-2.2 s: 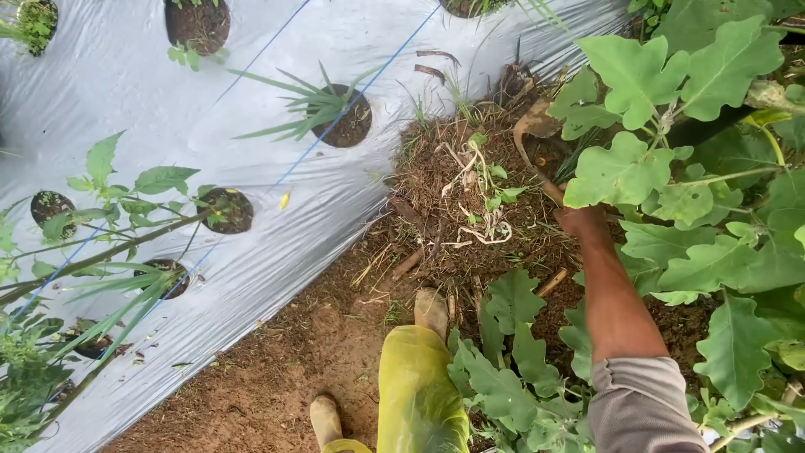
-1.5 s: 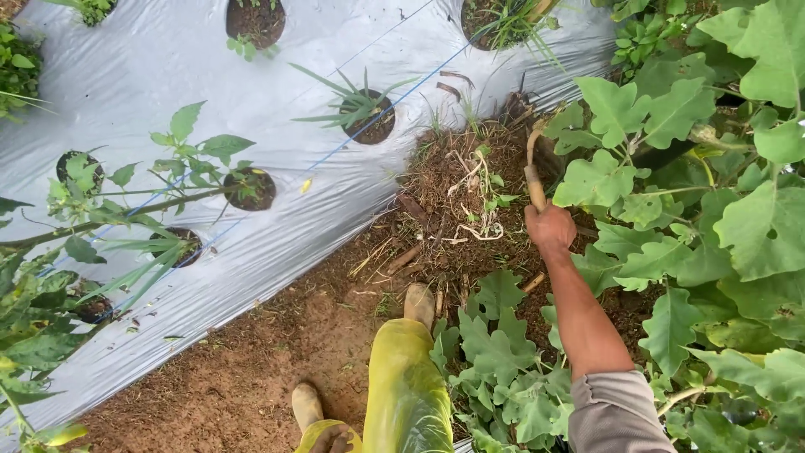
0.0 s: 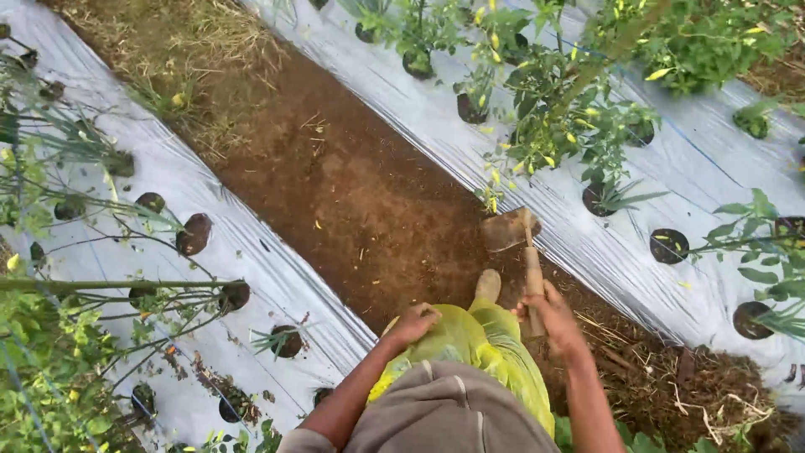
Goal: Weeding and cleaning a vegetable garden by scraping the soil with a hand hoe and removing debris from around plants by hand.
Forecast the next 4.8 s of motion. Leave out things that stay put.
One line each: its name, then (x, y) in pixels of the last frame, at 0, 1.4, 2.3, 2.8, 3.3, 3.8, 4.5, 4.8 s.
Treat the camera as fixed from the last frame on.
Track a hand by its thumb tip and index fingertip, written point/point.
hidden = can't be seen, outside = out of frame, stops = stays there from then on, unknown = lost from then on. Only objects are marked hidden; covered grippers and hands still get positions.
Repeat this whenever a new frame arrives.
hand hoe with wooden handle: (528, 252) (305, 77) (259, 24) (243, 15) (268, 48) (295, 75) (279, 93) (281, 120)
left hand: (437, 318)/(440, 314) (306, 161)/(312, 173) (177, 44)/(198, 59) (180, 28)/(184, 36) (209, 61)/(213, 67) (245, 109)/(248, 118) (286, 143)/(290, 149) (281, 162)/(284, 167)
right hand: (516, 296)/(536, 279) (307, 85)/(315, 86) (259, 31)/(262, 31) (241, 17)/(247, 21) (266, 54)/(268, 54) (292, 81)/(294, 81) (279, 96)/(279, 96) (280, 125)/(282, 125)

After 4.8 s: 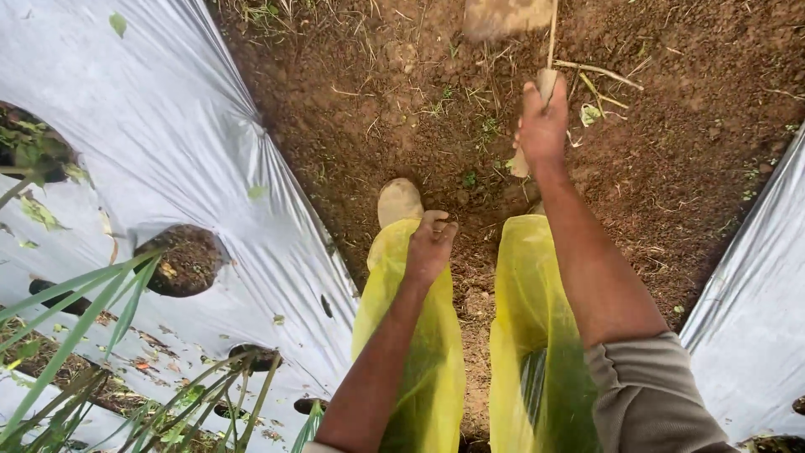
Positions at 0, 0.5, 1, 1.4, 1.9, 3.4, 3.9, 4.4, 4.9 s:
hand hoe with wooden handle: (543, 65) (503, 46) (509, 146) (503, 247) (539, 175) (570, 58) (679, 80) (573, 143) (541, 169)
bunch of weeds, twigs and soil: (579, 101) (579, 101) (579, 101) (579, 101) (579, 101) (579, 101) (579, 101) (564, 97) (548, 116)
left hand: (453, 225)/(448, 218) (441, 224)/(442, 216) (439, 236)/(440, 230) (449, 247)/(447, 238) (444, 242)/(443, 235) (515, 109)/(490, 84) (552, 71)/(536, 22) (566, 92)/(546, 58) (554, 114)/(529, 84)
right hand: (529, 83)/(531, 82) (497, 78)/(496, 70) (508, 190)/(517, 185) (502, 266)/(505, 262) (548, 168)/(544, 171) (571, 116)/(570, 105) (647, 122)/(656, 119) (536, 168)/(542, 165) (525, 191)/(528, 180)

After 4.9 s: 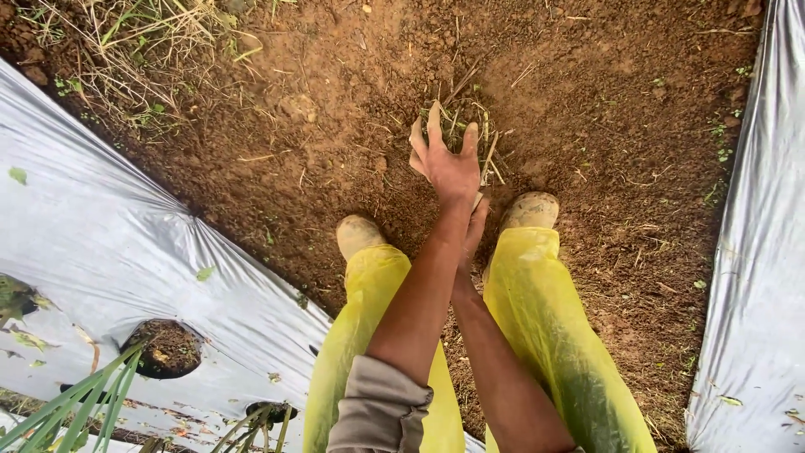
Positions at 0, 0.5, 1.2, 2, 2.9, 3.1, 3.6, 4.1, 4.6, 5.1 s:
hand hoe with wooden handle: (482, 182) (468, 234) hidden outside outside outside outside outside outside outside
bunch of weeds, twigs and soil: (468, 128) (433, 191) hidden outside outside outside outside outside hidden hidden
left hand: (469, 128)/(434, 103) (384, 183)/(352, 149) unknown
right hand: (470, 210)/(472, 197) (449, 260)/(448, 250) unknown

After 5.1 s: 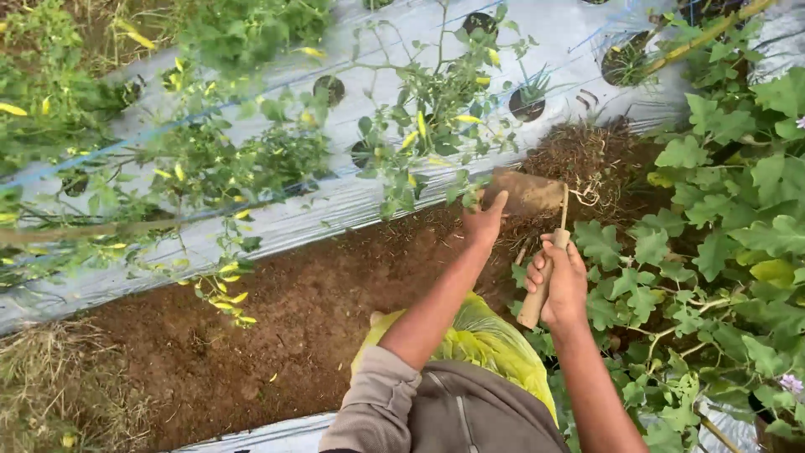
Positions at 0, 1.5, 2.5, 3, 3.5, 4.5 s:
hand hoe with wooden handle: (551, 220) (169, 327) outside outside outside (106, 417)
left hand: (503, 205)/(485, 205) outside outside outside (71, 426)/(81, 424) (134, 429)/(138, 423)
right hand: (546, 245)/(543, 237) (166, 323)/(173, 327) (2, 389)/(1, 387) outside outside (110, 408)/(108, 409)

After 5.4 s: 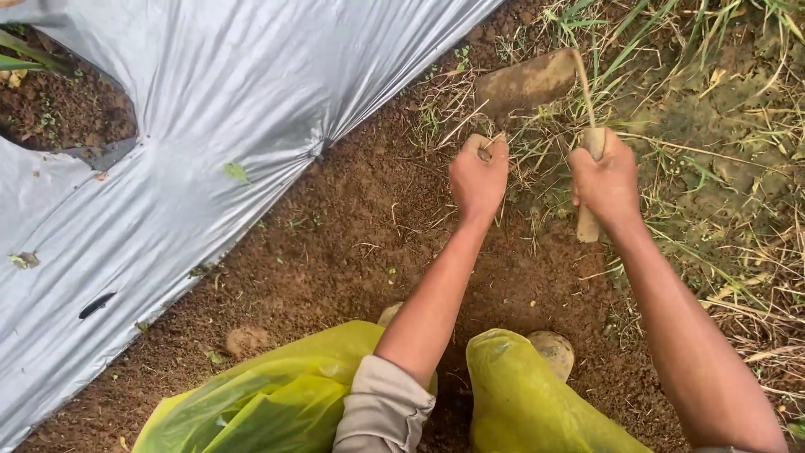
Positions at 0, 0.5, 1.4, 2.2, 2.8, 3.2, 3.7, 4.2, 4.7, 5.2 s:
hand hoe with wooden handle: (579, 111) (593, 113) (616, 97) (545, 82) (578, 84) (561, 100) (500, 115) (521, 126) (699, 91) (633, 126)
left hand: (501, 142)/(499, 157) (484, 145)/(488, 156) (443, 126)/(412, 130) (461, 148)/(466, 165) (424, 155)/(418, 153) (422, 169)/(412, 162) (419, 171)/(408, 163) (441, 169)/(422, 154) (519, 194)/(515, 168) (568, 172)/(563, 136)
right hand: (577, 162)/(579, 156) (584, 160)/(584, 156) (613, 159)/(613, 157) (540, 141)/(542, 136) (549, 133)/(557, 130) (574, 155)/(573, 154) (524, 168)/(519, 162) (540, 180)/(535, 170) (661, 134)/(681, 147) (621, 173)/(621, 160)

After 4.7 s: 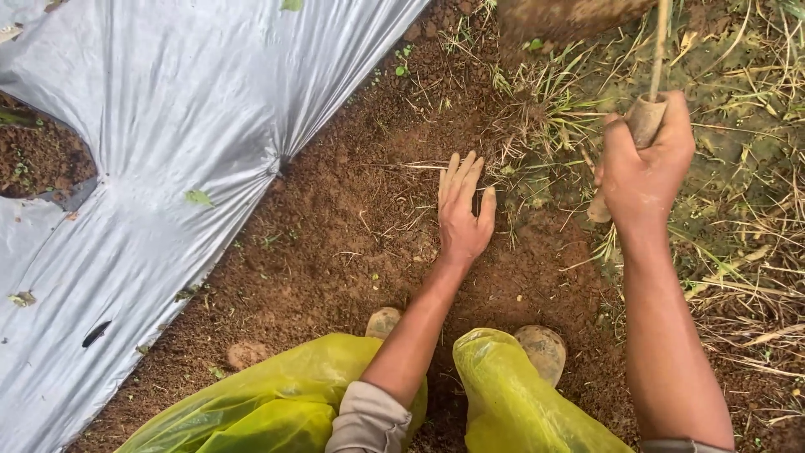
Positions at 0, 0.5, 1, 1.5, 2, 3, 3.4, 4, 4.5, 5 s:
hand hoe with wooden handle: (645, 65) (593, 107) (628, 134) (768, 107) (637, 143) (647, 91) (576, 130) (567, 147) (602, 125) (620, 123)
thin dry grass stalk: (423, 166) (423, 166) (423, 166) (423, 166) (423, 166) (423, 166) (423, 166) (423, 166) (416, 136) (432, 119)
tuft of green grass weeds: (543, 116) (543, 116) (543, 116) (543, 116) (543, 116) (543, 116) (555, 164) (559, 162) (571, 159) (571, 159)
left hand: (488, 189)/(480, 162) (533, 161)/(525, 125) (536, 154)/(522, 111) (545, 166)/(540, 131) (531, 162)/(524, 129) (539, 194)/(519, 161) (449, 185)/(437, 159) (417, 181)/(404, 152) (402, 160)/(409, 169) (409, 150)/(423, 159)
right hand: (614, 115)/(632, 128) (587, 158)/(585, 144) (596, 185)/(606, 174) (692, 130)/(714, 134) (625, 197)/(627, 186) (605, 136)/(616, 131) (587, 192)/(592, 197) (583, 205)/(587, 208) (601, 182)/(613, 191) (611, 178)/(619, 182)

